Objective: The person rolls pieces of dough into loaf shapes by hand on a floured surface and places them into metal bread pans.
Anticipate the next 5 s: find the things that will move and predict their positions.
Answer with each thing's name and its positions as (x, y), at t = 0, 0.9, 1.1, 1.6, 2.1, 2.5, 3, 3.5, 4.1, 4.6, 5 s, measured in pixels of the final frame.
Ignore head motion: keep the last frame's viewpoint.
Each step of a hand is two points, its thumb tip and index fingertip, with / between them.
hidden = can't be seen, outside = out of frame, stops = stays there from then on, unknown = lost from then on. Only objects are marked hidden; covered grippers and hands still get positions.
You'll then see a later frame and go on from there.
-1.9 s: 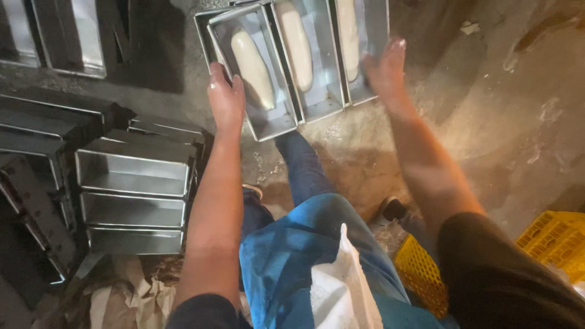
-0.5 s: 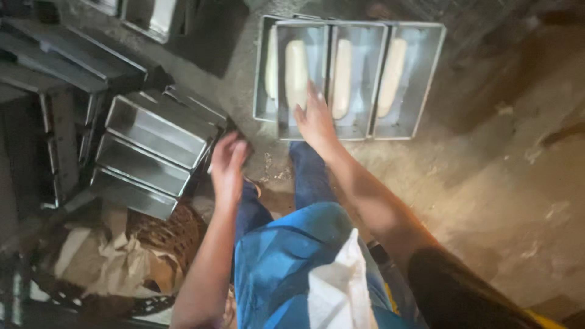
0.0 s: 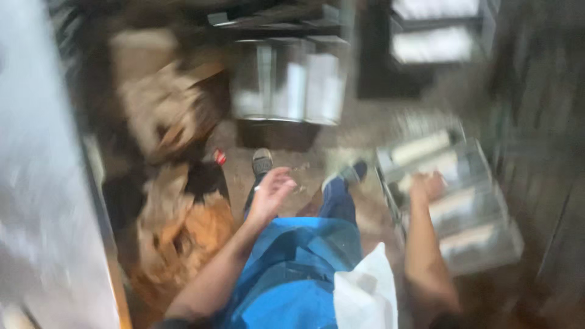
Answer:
pale dough log: hidden hidden outside (161, 118) (195, 45) outside stops
left hand: (286, 181)/(281, 168) outside outside (68, 130)/(108, 104) outside outside outside outside outside outside outside
right hand: (420, 166)/(433, 165) (155, 176)/(161, 167) (141, 162)/(148, 152) (134, 144)/(116, 108) (145, 72)/(159, 9) outside outside outside outside outside outside

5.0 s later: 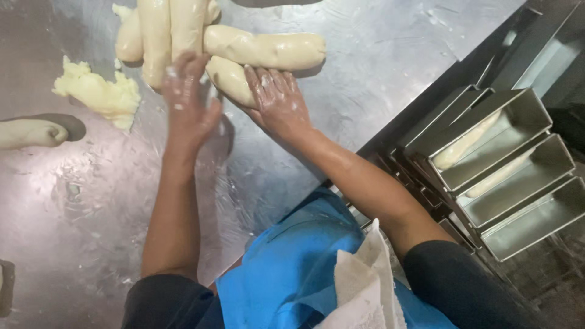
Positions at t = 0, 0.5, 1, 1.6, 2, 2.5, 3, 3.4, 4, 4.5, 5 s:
three-loaf metal bread pan: (512, 174) (512, 174) (512, 174) (512, 174) (496, 181) (389, 260) (352, 265) (380, 252) outside stops
pale dough log: (498, 176) (498, 176) (498, 176) (498, 176) (479, 165) (380, 248) (350, 260) (385, 258) (399, 239) (399, 239) hidden
pale dough log: (466, 142) (466, 142) (466, 142) (466, 142) (466, 149) (351, 233) (303, 238) (323, 214) (407, 319) stops
pale dough log: (239, 84) (319, 141) (446, 242) (519, 207) (493, 197) (402, 269) (376, 276) (412, 271) (429, 252) (429, 252) hidden
pale dough log: (265, 48) (265, 48) (265, 48) (265, 48) hidden hidden hidden hidden hidden hidden (288, 54)
left hand: (213, 97)/(200, 58) (297, 121)/(313, 114) (460, 216)/(467, 217) (458, 128)/(485, 94) (434, 111)/(441, 104) (335, 221)/(334, 216) (299, 245)/(292, 241) (327, 248)/(322, 244) (315, 250)/(308, 241) (374, 310)/(380, 299) (264, 41)/(260, 27)
right hand: (244, 111)/(249, 69) (335, 174)/(330, 146) (451, 277)/(474, 263) (498, 225)/(514, 228) (490, 211)/(508, 207) (400, 273)/(411, 268) (378, 277)/(384, 275) (412, 276)/(418, 278) (415, 270)/(430, 270) (379, 311)/(380, 306) (345, 294)/(350, 285)

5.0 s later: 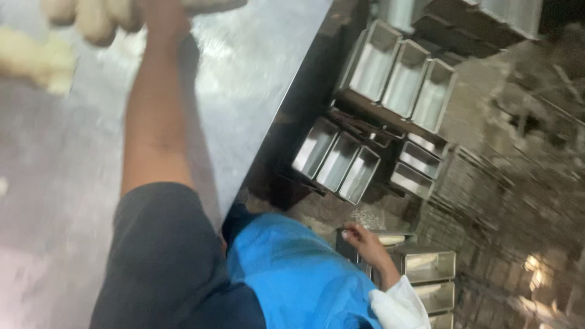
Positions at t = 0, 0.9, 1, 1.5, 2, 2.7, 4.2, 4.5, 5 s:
pale dough log: (206, 5) (186, 103) (189, 99) (323, 161) (422, 73) (391, 79) stops
pale dough log: hidden outside outside outside outside outside (359, 56) stops
pale dough log: (95, 20) (95, 20) (95, 20) (95, 20) (95, 20) (95, 20) (95, 20) outside (192, 28)
left hand: (182, 14)/(175, 3) (183, 135)/(160, 109) (186, 128)/(166, 103) (322, 163)/(316, 155) (455, 14)/(446, 15) outside outside outside (211, 52)/(199, 19)
right hand: (346, 237)/(348, 229) (212, 108)/(193, 64) (204, 109)/(190, 70) (342, 177)/(341, 139) (426, 87)/(438, 75) (341, 113)/(351, 126) (354, 84)/(354, 81) (325, 76)/(324, 73) (212, 57)/(207, 10)

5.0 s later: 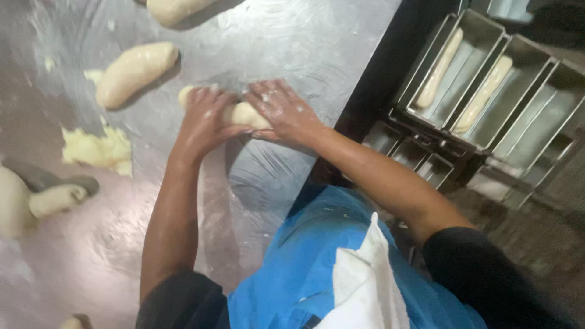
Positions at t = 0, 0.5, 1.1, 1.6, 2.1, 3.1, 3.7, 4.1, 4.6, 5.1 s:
three-loaf metal bread pan: (494, 101) (494, 101) (494, 101) (470, 88) (463, 181) outside outside stops
pale dough log: (484, 94) (484, 94) (484, 94) (463, 87) (451, 177) outside outside stops
pale dough log: (440, 69) (440, 69) (440, 69) (439, 72) (436, 154) (483, 317) (497, 306) stops
pale dough log: (230, 110) (321, 154) (569, 137) (505, 107) (477, 208) outside outside stops
pale dough log: (137, 73) (137, 73) (137, 73) (137, 73) (137, 73) (137, 73) (137, 73) (137, 73) (221, 149) (300, 220)
left hand: (249, 132)/(236, 99) (320, 163)/(323, 144) (558, 116)/(562, 110) (415, 17)/(411, 15) (408, 116)/(414, 103) (495, 306)/(503, 303) (442, 266)/(438, 251) (362, 220)/(359, 199) (206, 68)/(186, 39) (303, 235)/(308, 209)
right hand: (251, 137)/(243, 90) (337, 175)/(336, 130) (530, 171)/(556, 156) (509, 124)/(528, 115) (472, 229)/(485, 222) outside outside (447, 269)/(435, 271) (401, 288)/(402, 284) (326, 236)/(355, 206)

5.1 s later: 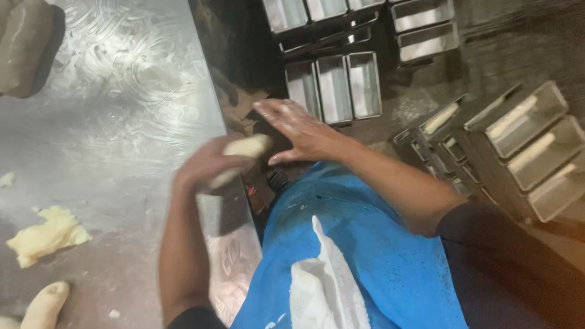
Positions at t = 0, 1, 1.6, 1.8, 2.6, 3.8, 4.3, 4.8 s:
pale dough log: (238, 155) (342, 74) (327, 87) stops
pale dough log: (5, 27) (5, 27) (5, 27) outside (269, 146) (291, 87) stops
pale dough log: (25, 48) (25, 48) (25, 48) (25, 48) hidden (165, 51) (345, 118) (361, 72)
left hand: (248, 164)/(245, 147) (335, 41)/(332, 34) (51, 60)/outside (63, 62)/(34, 48) (245, 150)/(252, 137) (169, 77)/(161, 68) (324, 97)/(320, 102) (319, 75)/(309, 65)
right hand: (273, 154)/(265, 104) (360, 96)/(364, 80) (364, 93)/(364, 91) (310, 86)/(311, 81) (283, 129)/(263, 112) (221, 86)/(221, 25) (357, 129)/(341, 117) (359, 93)/(377, 79)

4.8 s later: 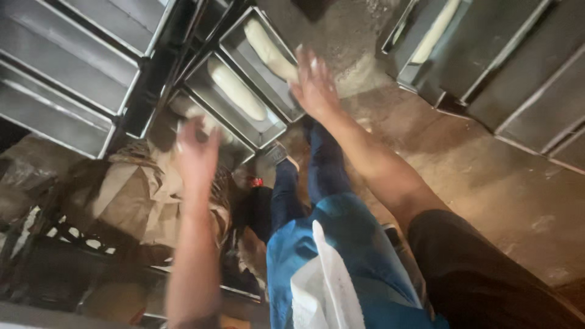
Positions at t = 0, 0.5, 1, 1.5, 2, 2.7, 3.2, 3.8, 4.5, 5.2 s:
three-loaf metal bread pan: (239, 87) (239, 96) (338, 192) outside outside outside outside outside hidden hidden
pale dough log: (237, 89) (237, 94) (339, 182) outside outside outside outside outside hidden hidden
pale dough log: (203, 117) (203, 126) (281, 202) outside outside outside outside outside hidden hidden
pale dough log: (271, 50) (272, 57) (408, 182) outside outside outside outside outside hidden hidden
left hand: (216, 128)/(194, 119) (193, 142)/(171, 139) (239, 184)/(233, 175) (508, 115)/(503, 105) (576, 51)/(560, 23) (268, 149)/(268, 157) (293, 120)/(291, 125) (282, 126)/(280, 128) (304, 248)/(291, 241) outside
right hand: (290, 83)/(302, 45) (300, 69)/(299, 53) (426, 219)/(434, 211) outside outside (539, 155)/(562, 155) outside outside (414, 104)/(412, 77) outside

